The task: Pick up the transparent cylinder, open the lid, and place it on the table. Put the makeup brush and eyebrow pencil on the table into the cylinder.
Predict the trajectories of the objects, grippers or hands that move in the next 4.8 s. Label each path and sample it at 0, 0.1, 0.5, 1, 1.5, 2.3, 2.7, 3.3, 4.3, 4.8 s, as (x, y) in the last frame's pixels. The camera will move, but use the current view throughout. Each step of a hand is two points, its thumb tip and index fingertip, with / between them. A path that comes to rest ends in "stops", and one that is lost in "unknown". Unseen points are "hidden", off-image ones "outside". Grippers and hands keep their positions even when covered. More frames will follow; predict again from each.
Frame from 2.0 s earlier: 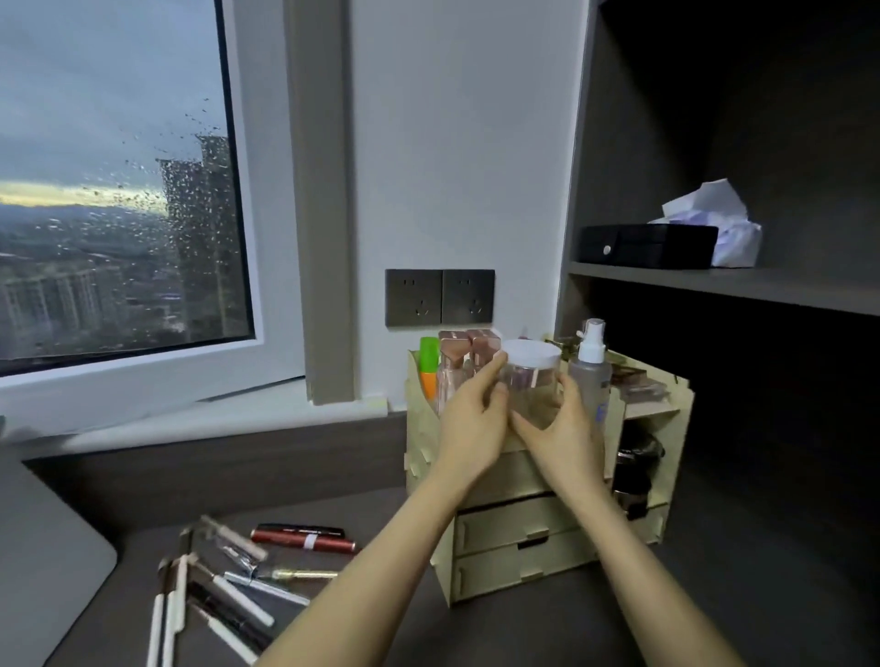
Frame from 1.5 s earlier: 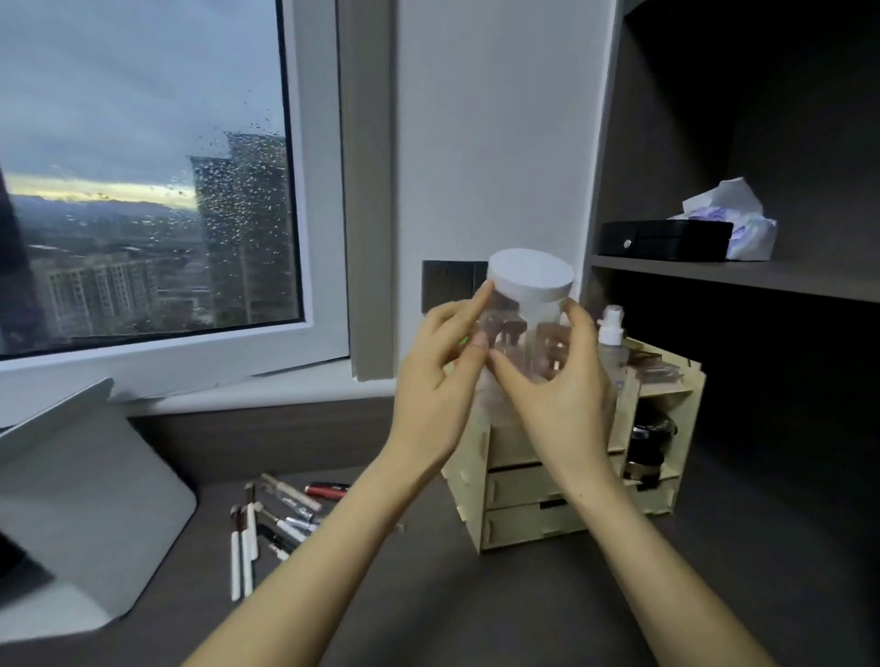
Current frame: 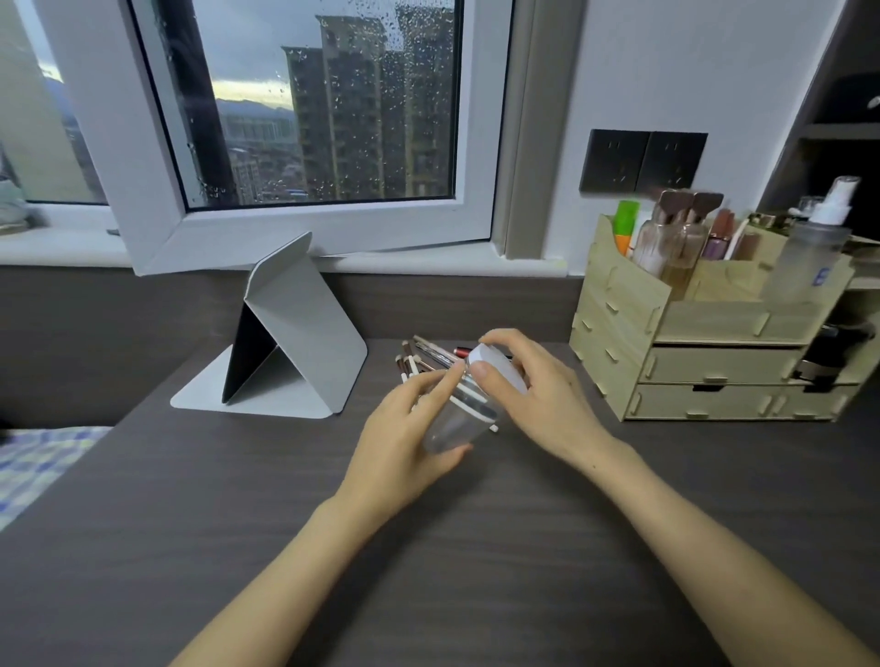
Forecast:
transparent cylindrical jar: (461, 413) (457, 412) (457, 429) (415, 399) (366, 370) (374, 369) (401, 384) (349, 358) (386, 372) (400, 383)
round white lid: (496, 369) (494, 369) (523, 403) (586, 357) (528, 416) (498, 405) stops
white makeup brush: (465, 401) (465, 401) (465, 401) (465, 401) (465, 401) (457, 380) (449, 349) (349, 389) (381, 405) hidden
white makeup brush: (420, 393) (420, 393) (420, 393) (420, 393) (420, 393) (420, 393) (420, 393) (420, 393) (501, 337) (425, 383)
left hand: (462, 444)/(462, 358) (466, 448)/(464, 357) (463, 467)/(471, 372) (434, 428)/(408, 342) (400, 394)/(331, 320) (383, 402)/(344, 334) (402, 405)/(384, 349) (368, 382)/(318, 328) (391, 397)/(358, 337) (403, 408)/(381, 347)
right hand: (472, 362)/(476, 343) (479, 372)/(471, 350) (480, 410)/(465, 338) (545, 400)/(563, 345) (527, 445)/(539, 424) (458, 363)/(452, 347) (460, 337)/(488, 292) (426, 394)/(427, 397) (493, 325)/(470, 342) (413, 371)/(414, 386)

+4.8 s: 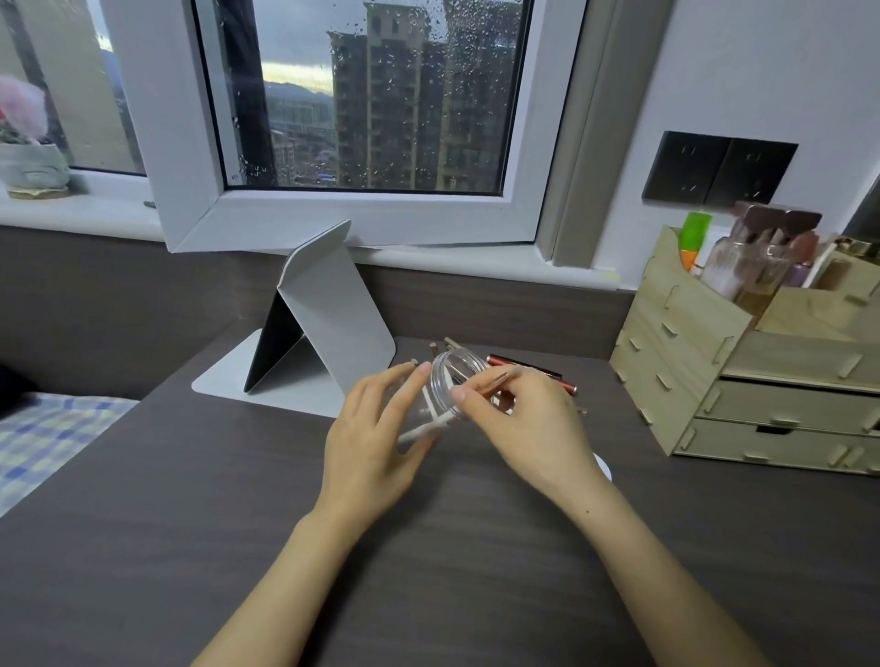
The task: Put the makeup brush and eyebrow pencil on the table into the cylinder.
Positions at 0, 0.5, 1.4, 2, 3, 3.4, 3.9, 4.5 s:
transparent cylindrical jar: (437, 395) (406, 372) (397, 368) (452, 405) (405, 377) (410, 377) (429, 389) (419, 380)
white makeup brush: (467, 400) (399, 406) hidden hidden hidden hidden hidden hidden
white makeup brush: (440, 404) (440, 404) (448, 370) (495, 403) (398, 407) hidden hidden hidden
white makeup brush with fluffy tip: (494, 396) (494, 396) (494, 396) (494, 396) (494, 396) (481, 339) (496, 368) (418, 405)
left hand: (437, 421)/(421, 355) (406, 396)/(375, 333) (394, 399)/(362, 332) (443, 422)/(431, 363) (393, 401)/(377, 344) (397, 404)/(381, 345) (426, 415)/(411, 355) (404, 409)/(391, 345)
right hand: (455, 386)/(454, 402) (496, 350)/(482, 369) (449, 346)/(465, 313) (530, 388)/(536, 373) (498, 390)/(502, 399) (499, 370)/(501, 369) (465, 377)/(461, 386) (514, 344)/(497, 368)

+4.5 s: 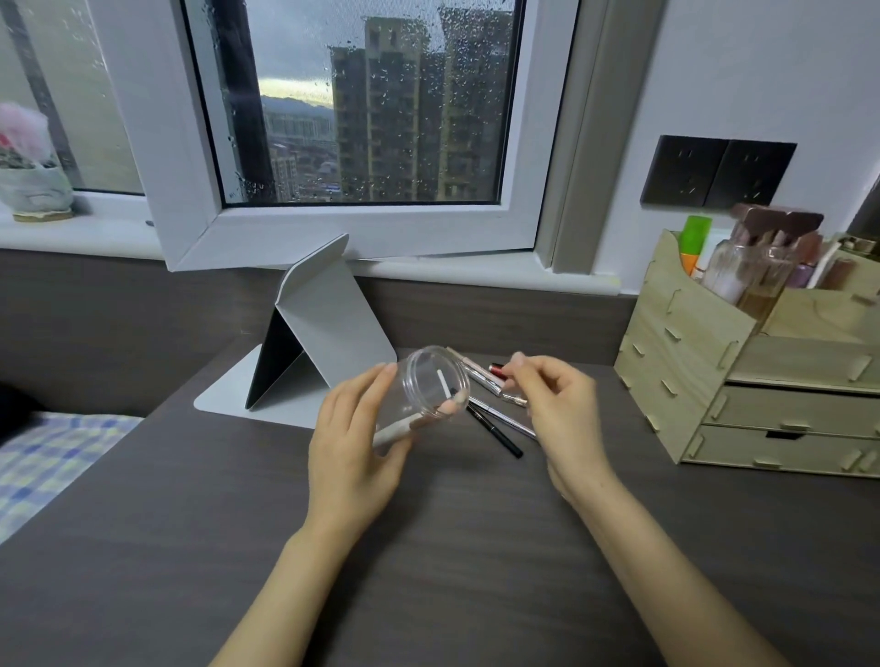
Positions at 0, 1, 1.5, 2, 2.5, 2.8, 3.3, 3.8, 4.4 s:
transparent cylindrical jar: (418, 395) (397, 384) (432, 402) (438, 411) (414, 393) (400, 391) (416, 397) (426, 419) (419, 407)
white makeup brush: (444, 384) (434, 346) (524, 343) (433, 436) (406, 426) hidden hidden hidden hidden
slim silver eyebrow pencil: (506, 419) (506, 419) (506, 419) (506, 419) (506, 419) (457, 436) (557, 345) (450, 400) (425, 423)
left hand: (404, 424)/(389, 360) (389, 416)/(363, 352) (420, 425)/(402, 366) (426, 432)/(413, 374) (415, 436)/(386, 366) (412, 427)/(370, 362) (420, 440)/(388, 368) (424, 454)/(414, 384) (425, 444)/(402, 381)
right hand: (514, 356)/(496, 380) (431, 331)/(443, 310) (557, 321)/(611, 270) (477, 410)/(463, 417) (486, 438)/(498, 434) (479, 433)/(483, 428) (554, 342)/(580, 296) (444, 397)/(447, 390) (509, 381)/(494, 390)

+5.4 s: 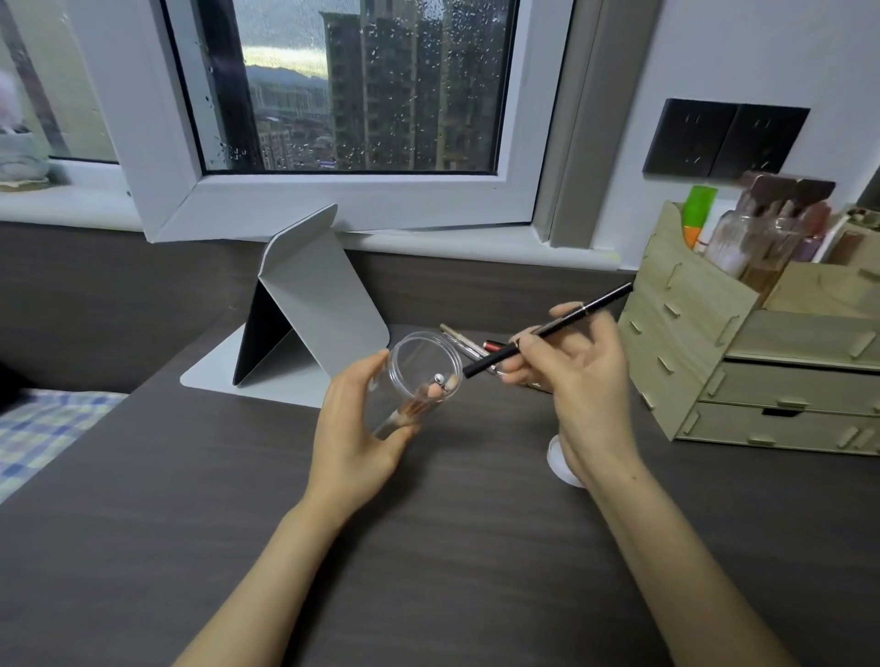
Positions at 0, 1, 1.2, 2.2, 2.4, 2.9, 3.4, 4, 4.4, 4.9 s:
transparent cylindrical jar: (414, 381) (422, 393) (422, 389) (425, 403) (425, 405) (423, 392) (421, 388) (426, 401) (421, 402) (418, 389)
long black eyebrow pencil: (547, 330) (417, 407) (418, 404) hidden hidden hidden hidden hidden hidden hidden
gold eyebrow pencil: hidden hidden (525, 381) (444, 406) (424, 412) (409, 407) (404, 407) hidden hidden hidden
silver-white cosmetic pen: (466, 354) (466, 354) (466, 354) (466, 354) (466, 354) (466, 354) (459, 345) (474, 391) (416, 418) hidden
left hand: (415, 423)/(388, 350) (415, 423)/(401, 356) (415, 424)/(398, 356) (415, 428)/(416, 366) (415, 427)/(419, 366) (413, 427)/(403, 356) (412, 424)/(401, 355) (419, 425)/(410, 361) (416, 430)/(414, 362) (412, 423)/(394, 354)
right hand: (525, 338)/(551, 318) (528, 364)/(506, 364) (552, 382)/(550, 385) (444, 399)/(458, 392) (458, 398)/(441, 392) (521, 362)/(514, 363) (489, 355)/(491, 349) (540, 386)/(537, 382) (456, 390)/(449, 391) (515, 355)/(505, 357)

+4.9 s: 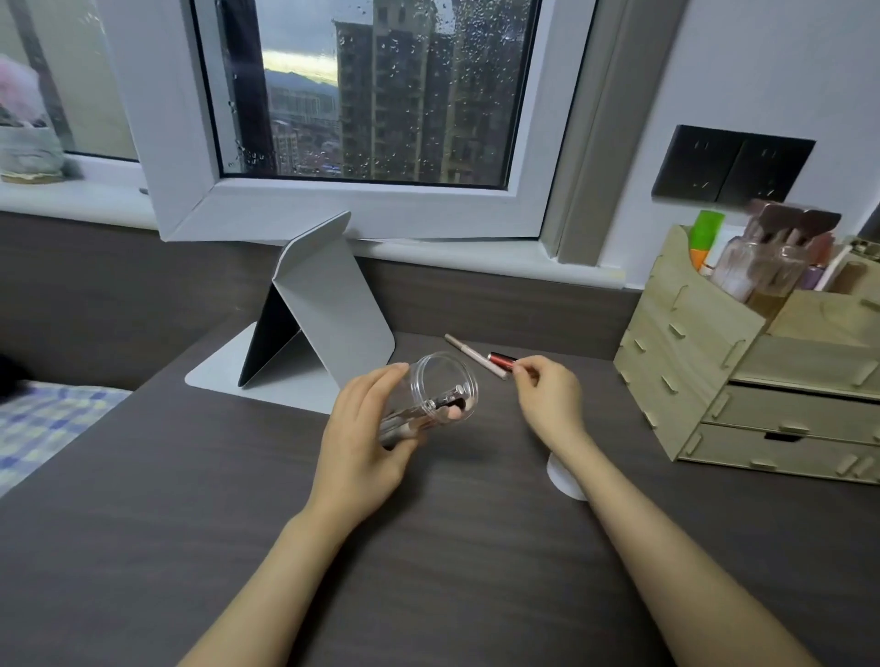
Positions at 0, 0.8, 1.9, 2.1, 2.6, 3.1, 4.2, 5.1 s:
transparent cylindrical jar: (426, 399) (426, 393) (435, 410) (435, 406) (431, 401) (434, 404) (438, 403) (443, 414)
beige eyebrow pencil: (476, 356) (434, 328) (441, 411) hidden hidden hidden hidden hidden
red mascara tube: (503, 363) (503, 363) (503, 363) (503, 363) (532, 374) (555, 368) (434, 387) (451, 397)
black eyeliner pen: (529, 364) (529, 364) (529, 364) (529, 364) (529, 364) (529, 364) (509, 385) (501, 423)
left hand: (418, 432)/(404, 363) (414, 426)/(400, 357) (426, 438)/(422, 370) (423, 436)/(416, 368) (420, 436)/(412, 366) (422, 433)/(417, 366) (424, 435)/(420, 367) (429, 436)/(435, 375)
right hand: (521, 368)/(510, 370) (445, 332)/(440, 295) (464, 387)/(466, 390) (546, 355)/(534, 365) (562, 385)/(572, 382) (616, 386)/(605, 383) (532, 390)/(542, 383) (532, 430)/(529, 421)

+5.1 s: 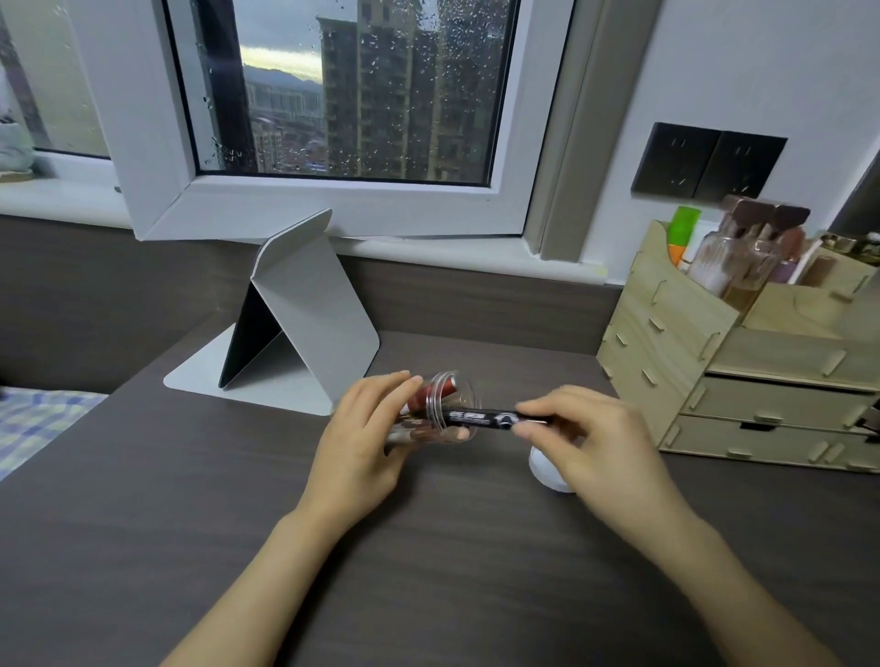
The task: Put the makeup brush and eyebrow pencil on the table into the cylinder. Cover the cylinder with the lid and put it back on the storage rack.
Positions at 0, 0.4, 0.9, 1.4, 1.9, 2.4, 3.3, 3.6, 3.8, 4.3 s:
transparent cylindrical jar: (426, 411) (417, 409) (417, 411) (420, 404) (455, 438) (470, 475) (498, 450) (544, 411) (592, 384) (879, 247)
round white lid: (549, 469) (549, 469) (549, 469) (563, 458) (539, 444) (591, 456) (605, 452) (631, 379) (685, 338) outside
red mascara tube: (429, 393) (427, 395) (438, 401) (438, 398) (464, 438) (516, 519) (523, 496) (604, 465) (734, 383) outside
black eyeliner pen: (481, 418) (422, 413) (430, 421) (421, 415) hidden hidden hidden hidden hidden outside
left hand: (412, 434)/(417, 373) (412, 436)/(415, 372) (410, 434)/(414, 375) (410, 434)/(406, 366) (449, 462)/(461, 393) (495, 517)/(497, 396) (516, 502)/(515, 385) (560, 462)/(543, 349) (607, 438)/(581, 338) (732, 325)/(725, 285)
right hand: (513, 425)/(510, 416) (445, 404)/(452, 408) (477, 414)/(449, 406) (533, 469)/(557, 411) (488, 466)/(497, 369) (529, 461)/(501, 376) (528, 363)/(527, 381) (575, 336)/(564, 346) (593, 322)/(613, 296) outside

